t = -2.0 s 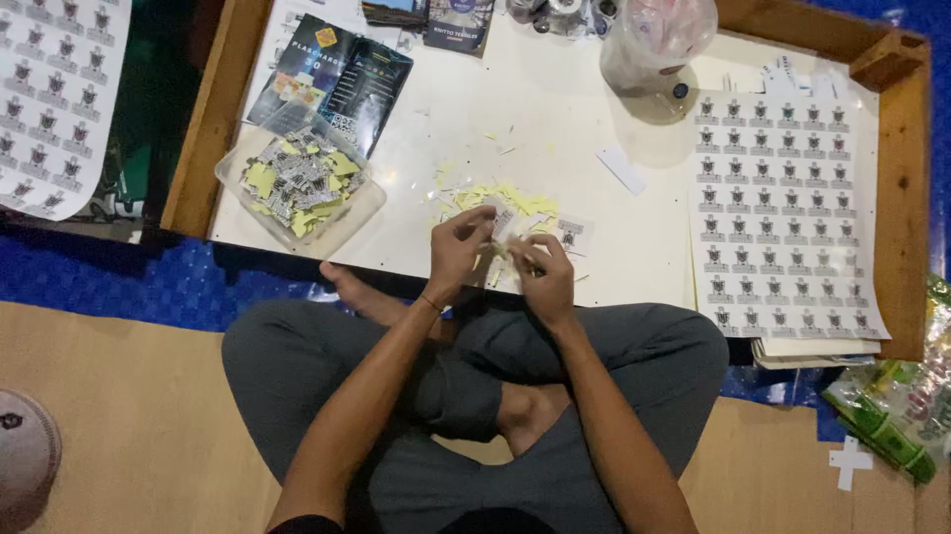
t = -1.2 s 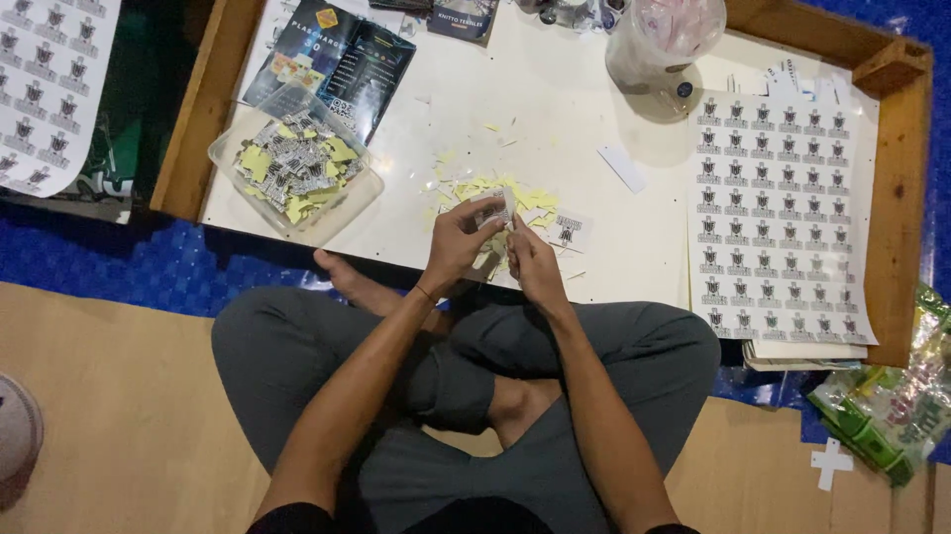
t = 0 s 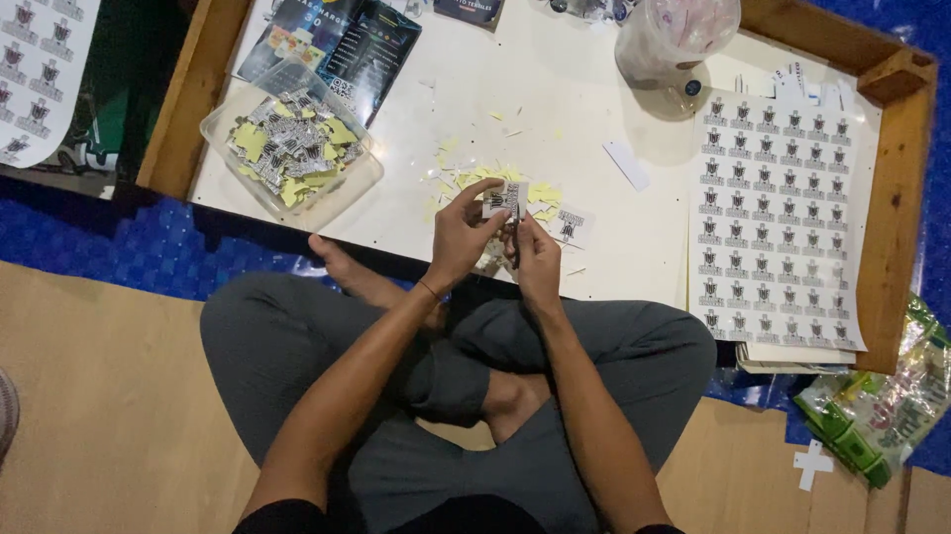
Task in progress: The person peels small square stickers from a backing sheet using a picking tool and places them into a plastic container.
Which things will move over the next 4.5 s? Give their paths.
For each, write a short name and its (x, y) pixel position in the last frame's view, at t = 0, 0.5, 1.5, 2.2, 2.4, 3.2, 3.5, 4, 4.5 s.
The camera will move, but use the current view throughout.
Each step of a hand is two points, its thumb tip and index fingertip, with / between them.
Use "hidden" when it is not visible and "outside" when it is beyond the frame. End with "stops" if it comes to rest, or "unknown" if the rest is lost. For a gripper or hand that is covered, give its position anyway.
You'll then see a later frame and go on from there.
small square printed sticker: (507, 200) (507, 202) (507, 203) (507, 202) (508, 202) (508, 203) (509, 204) (508, 205) (516, 218)
left hand: (511, 210)/(504, 179) (509, 215)/(505, 184) (506, 218)/(500, 186) (507, 216)/(502, 187) (509, 217)/(502, 187) (509, 218)/(501, 187) (508, 219)/(500, 190) (506, 219)/(499, 189) (518, 216)/(517, 211)

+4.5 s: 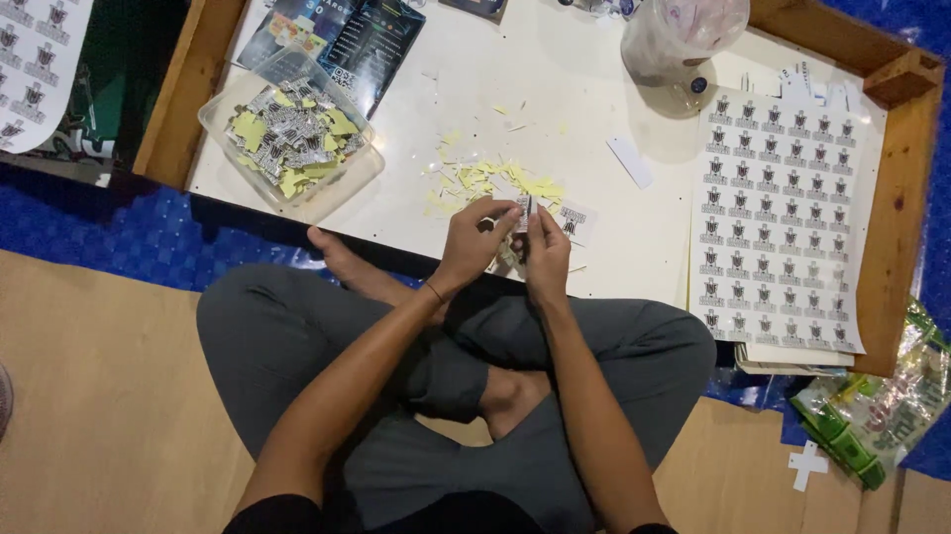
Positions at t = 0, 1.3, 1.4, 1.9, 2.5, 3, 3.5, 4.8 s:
small square printed sticker: (519, 214) (510, 215) (509, 215) (509, 215) (495, 211) (503, 201) (487, 187) (490, 199)
small black snipping tool: (529, 221) (526, 222) (526, 222) (525, 222) (540, 234) (542, 228) (505, 219) (509, 216)
left hand: (520, 212)/(520, 207) (517, 219)/(506, 188) (517, 218)/(506, 187) (513, 219)/(501, 190) (507, 213)/(506, 189) (499, 213)/(483, 197) (498, 198)/(489, 192) (499, 209)/(490, 201)
right hand: (535, 215)/(528, 201) (531, 216)/(529, 199) (530, 216)/(528, 200) (530, 218)/(529, 201) (515, 240)/(532, 208) (517, 221)/(515, 220) (511, 215)/(490, 223) (518, 217)/(512, 194)

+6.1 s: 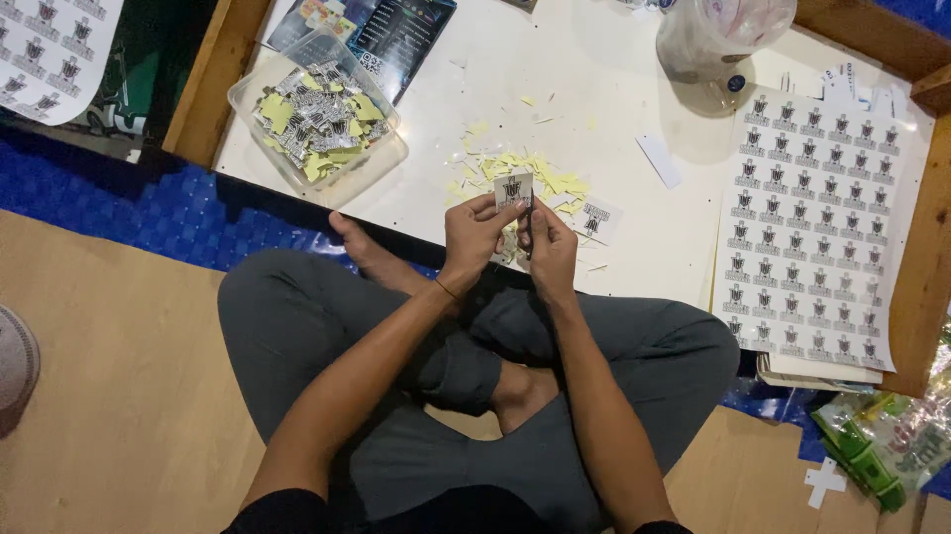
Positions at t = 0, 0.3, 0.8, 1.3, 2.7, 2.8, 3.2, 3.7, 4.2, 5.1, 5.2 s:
left hand: (521, 203)/(511, 197) (522, 204)/(513, 196) (522, 216)/(512, 208) (525, 219)/(517, 213) (495, 192)/(487, 175) (503, 194)/(495, 179) (512, 199)/(504, 183) (506, 196)/(498, 181) stops

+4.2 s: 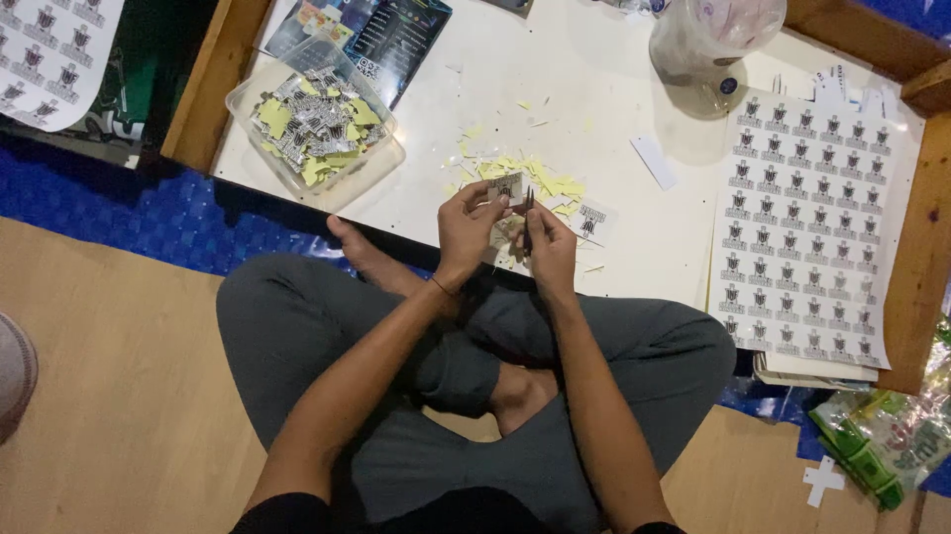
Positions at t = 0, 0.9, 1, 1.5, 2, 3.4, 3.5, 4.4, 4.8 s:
small square printed sticker: (505, 190) (506, 190) (508, 191) (510, 192) (515, 198) (515, 207) stops
left hand: (502, 199)/(492, 182) (497, 197)/(486, 183) (497, 197)/(489, 183) (499, 200)/(488, 185) (515, 207)/(508, 191) (518, 197)/(516, 196) (520, 201)/(519, 201) (509, 204)/(509, 203) (518, 203)/(512, 205)

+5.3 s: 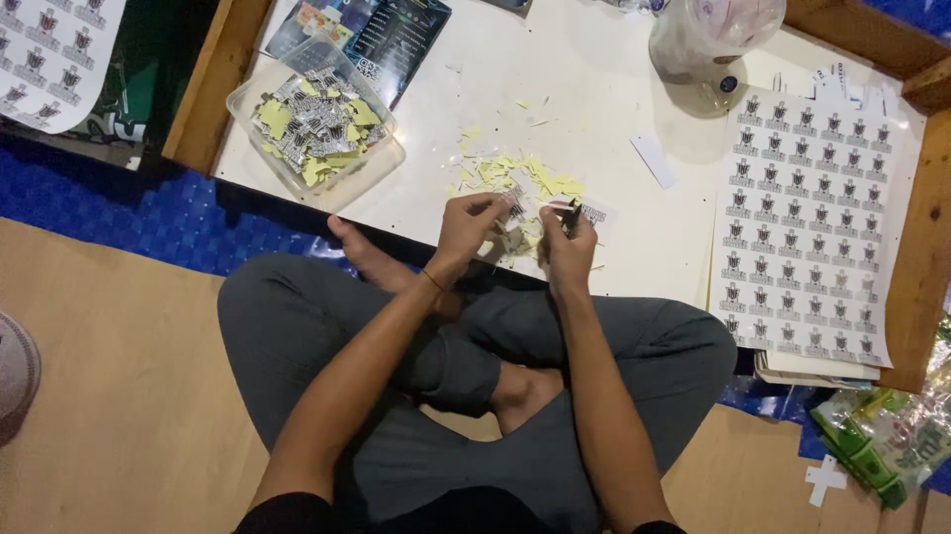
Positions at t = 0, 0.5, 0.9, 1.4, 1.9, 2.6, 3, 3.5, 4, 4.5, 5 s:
small square printed sticker: (508, 206) (521, 201) (532, 201) (531, 201) (513, 188) (516, 187) (518, 188) (519, 189) (519, 189) (520, 193) (523, 198)
small black snipping tool: (571, 217) (556, 222) (566, 222) (565, 223) (544, 231) (524, 215) stops
left hand: (515, 199)/(513, 197) (518, 204)/(512, 199) (523, 207)/(523, 209) (526, 215)/(525, 217) (520, 205)/(518, 217) (513, 198)/(515, 214) (512, 199)/(513, 216) (515, 200)/(516, 219) (515, 204)/(515, 220) (519, 209)/(517, 225) (519, 212)/(514, 229)
right hand: (546, 207)/(548, 210) (529, 210)/(530, 215) (541, 207)/(541, 210) (541, 205)/(544, 205) (531, 230)/(528, 203) (534, 208)/(511, 216) (532, 207)/(519, 237) (533, 207)/(527, 244) (532, 209)/(522, 241) (529, 210)/(519, 232) (525, 214)/(516, 224)

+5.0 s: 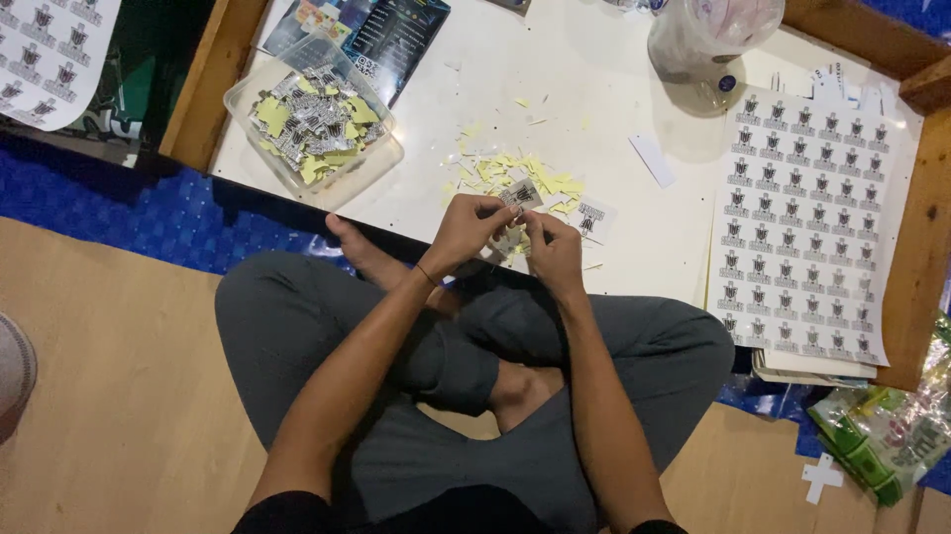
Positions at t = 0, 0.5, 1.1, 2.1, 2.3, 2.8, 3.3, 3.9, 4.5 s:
small black snipping tool: (525, 221) (547, 231) (548, 231) (550, 232) (550, 233) (551, 233) (552, 233) (557, 225) (557, 220)
left hand: (518, 210)/(513, 228) (513, 207)/(509, 223) (517, 207)/(511, 224) (517, 208)/(510, 226) (519, 209)/(513, 227) (517, 209)/(511, 227) (514, 211)/(512, 228) (523, 211)/(519, 230) (522, 208)/(522, 198)
right hand: (524, 212)/(515, 223) (537, 209)/(524, 222) (535, 208)/(524, 234) (538, 208)/(529, 236) (538, 206)/(532, 241) (538, 207)/(528, 236) (536, 207)/(524, 225) (532, 209)/(531, 211) (536, 216)/(537, 220)

